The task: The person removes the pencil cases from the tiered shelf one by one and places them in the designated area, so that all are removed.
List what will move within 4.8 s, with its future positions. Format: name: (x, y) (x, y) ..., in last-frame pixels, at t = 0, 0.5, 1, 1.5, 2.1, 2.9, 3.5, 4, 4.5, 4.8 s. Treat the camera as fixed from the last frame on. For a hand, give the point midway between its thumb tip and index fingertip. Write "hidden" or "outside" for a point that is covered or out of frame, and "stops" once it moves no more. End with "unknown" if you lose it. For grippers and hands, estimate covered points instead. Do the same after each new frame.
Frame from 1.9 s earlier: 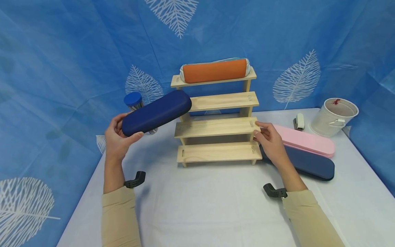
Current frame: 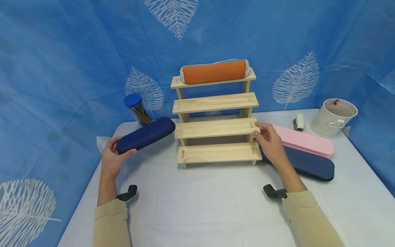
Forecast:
dark blue hard pencil case: (146, 136) (149, 138) (149, 139) (150, 140) (151, 141) (154, 143) (158, 142) stops
left hand: (128, 143) (132, 145) (135, 147) (136, 147) (138, 149) (137, 144) (140, 120) (147, 110) (157, 99) (162, 94)

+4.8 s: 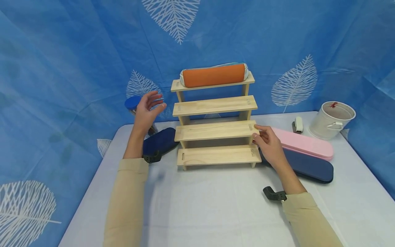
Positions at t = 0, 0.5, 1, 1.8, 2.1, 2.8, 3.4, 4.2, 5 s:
orange and white zippered pencil case: (214, 75) (214, 75) (214, 75) (214, 75) (214, 75) (214, 75) (213, 75) (208, 80) (205, 100)
left hand: (162, 97) (170, 87) (174, 81) (184, 75) (186, 74) (193, 75) (193, 79) (185, 86) (178, 110)

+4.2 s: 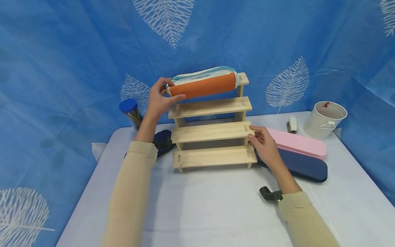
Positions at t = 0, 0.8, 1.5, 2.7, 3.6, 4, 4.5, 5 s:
orange and white zippered pencil case: (202, 84) (200, 104) (188, 112) (167, 129) (151, 143) (146, 146) (139, 155) (133, 161)
left hand: (180, 89) (173, 114) (162, 125) (142, 143) (127, 157) (122, 162) (115, 173) (110, 180)

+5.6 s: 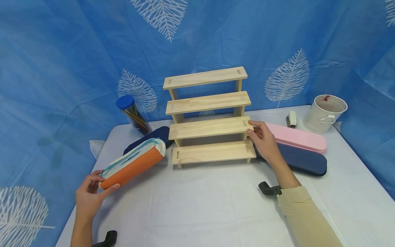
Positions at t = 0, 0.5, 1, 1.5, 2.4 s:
orange and white zippered pencil case: (133, 164) (137, 166) (139, 169) (140, 174) (141, 176)
left hand: (110, 182) (116, 185) (119, 189) stops

